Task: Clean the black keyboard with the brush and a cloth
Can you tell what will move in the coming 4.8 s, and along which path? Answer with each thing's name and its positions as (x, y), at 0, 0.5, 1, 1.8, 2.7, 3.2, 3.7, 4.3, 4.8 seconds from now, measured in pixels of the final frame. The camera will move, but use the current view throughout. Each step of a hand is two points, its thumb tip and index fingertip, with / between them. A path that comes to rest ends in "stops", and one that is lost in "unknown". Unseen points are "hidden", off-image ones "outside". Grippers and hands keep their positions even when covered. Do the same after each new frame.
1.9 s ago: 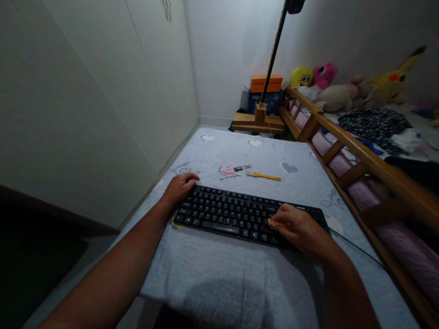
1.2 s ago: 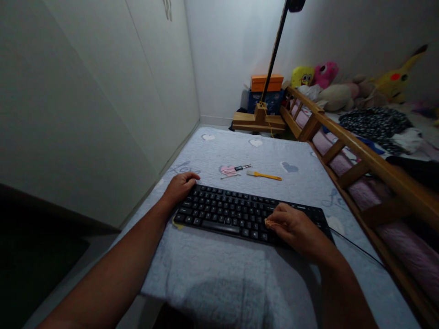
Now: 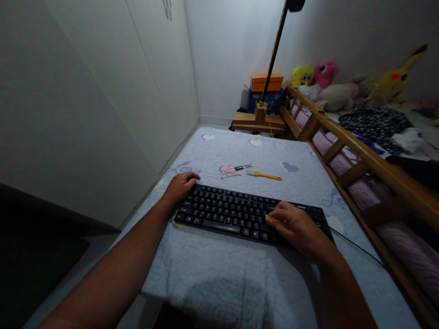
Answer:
small yellow-orange cloth: (270, 219) (271, 227) (274, 225) (269, 214) (264, 219) (265, 238) (260, 210) (261, 217) (262, 214)
right hand: (270, 220)/(267, 227) (272, 228)/(272, 237) (273, 225)/(275, 234) (270, 215)/(267, 221) (264, 220)/(262, 228) (263, 238)/(264, 247) (260, 211)/(257, 215) (262, 219)/(257, 223) (263, 215)/(260, 220)

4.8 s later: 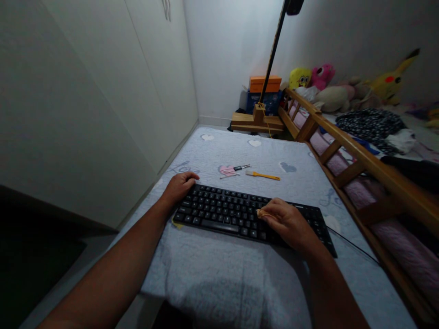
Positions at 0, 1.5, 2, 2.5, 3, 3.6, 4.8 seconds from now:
small yellow-orange cloth: (261, 213) (257, 208) (256, 217) (255, 228) (254, 224) (259, 203) (257, 212)
right hand: (261, 214)/(259, 219) (257, 209)/(254, 213) (256, 218)/(252, 223) (255, 230)/(254, 238) (255, 225)/(254, 232) (260, 204)/(256, 207) (258, 212)/(255, 218)

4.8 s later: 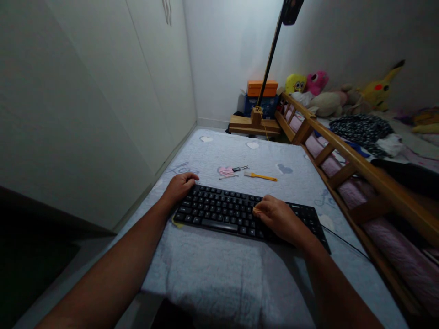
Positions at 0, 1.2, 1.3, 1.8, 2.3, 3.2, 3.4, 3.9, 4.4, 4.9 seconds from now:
small yellow-orange cloth: (256, 211) (253, 213) (254, 204) (251, 206) (250, 224) (247, 206) (246, 213) (247, 229) (248, 199) (243, 204)
right hand: (256, 211)/(254, 217) (253, 212)/(251, 218) (255, 205)/(252, 210) (251, 207)/(249, 213) (250, 224)/(250, 233) (248, 207)/(245, 211) (246, 214)/(243, 219) (246, 229)/(248, 238) (249, 201)/(246, 202) (244, 205)/(242, 206)

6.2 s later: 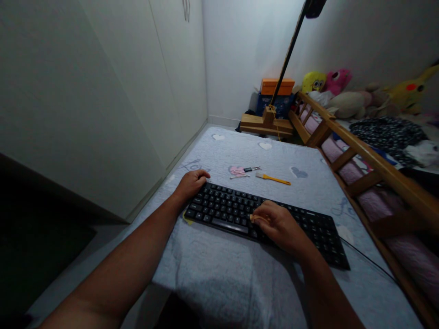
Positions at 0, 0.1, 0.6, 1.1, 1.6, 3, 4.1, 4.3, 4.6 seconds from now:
small yellow-orange cloth: (253, 218) (255, 212) (255, 200) (250, 207) (249, 213) (255, 223) (252, 221) (251, 225) (253, 236)
right hand: (256, 218)/(253, 222) (258, 212)/(255, 216) (256, 201)/(253, 203) (252, 208)/(247, 211) (249, 215)/(245, 218) (258, 223)/(253, 229) (253, 221)/(249, 226) (253, 226)/(250, 233) (254, 235)/(252, 244)

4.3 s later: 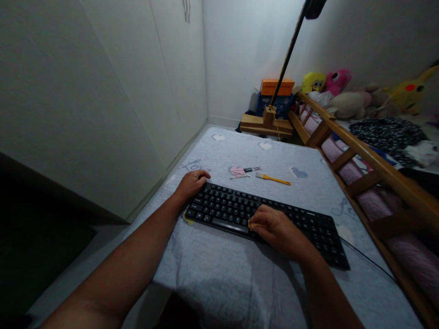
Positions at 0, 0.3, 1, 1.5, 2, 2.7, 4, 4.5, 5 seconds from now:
small yellow-orange cloth: (252, 225) (253, 236) (248, 206) (245, 219) (242, 233) (238, 222) (234, 225) (239, 215) (240, 203)
right hand: (254, 226)/(250, 233) (254, 235)/(252, 243) (249, 208)/(245, 211) (246, 220)/(242, 224) (244, 233)/(241, 240) (239, 223)/(234, 228) (234, 227)/(229, 231) (240, 215)/(236, 220) (242, 203)/(238, 205)

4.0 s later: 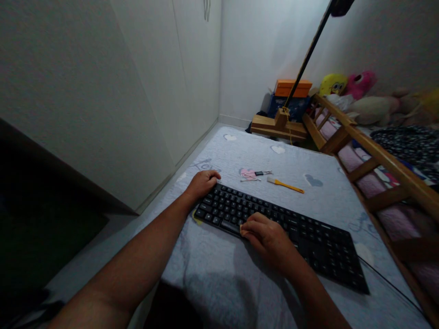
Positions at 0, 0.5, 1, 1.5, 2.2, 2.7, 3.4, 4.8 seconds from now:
small yellow-orange cloth: (244, 230) (249, 220) (250, 208) (252, 201) (263, 197) (251, 216) (262, 202) (266, 205)
right hand: (244, 232)/(239, 236) (251, 221)/(247, 225) (253, 208)/(248, 209) (255, 200)/(251, 201) (265, 197)/(261, 197) (253, 215)/(249, 220) (264, 201)/(260, 203) (269, 205)/(265, 206)

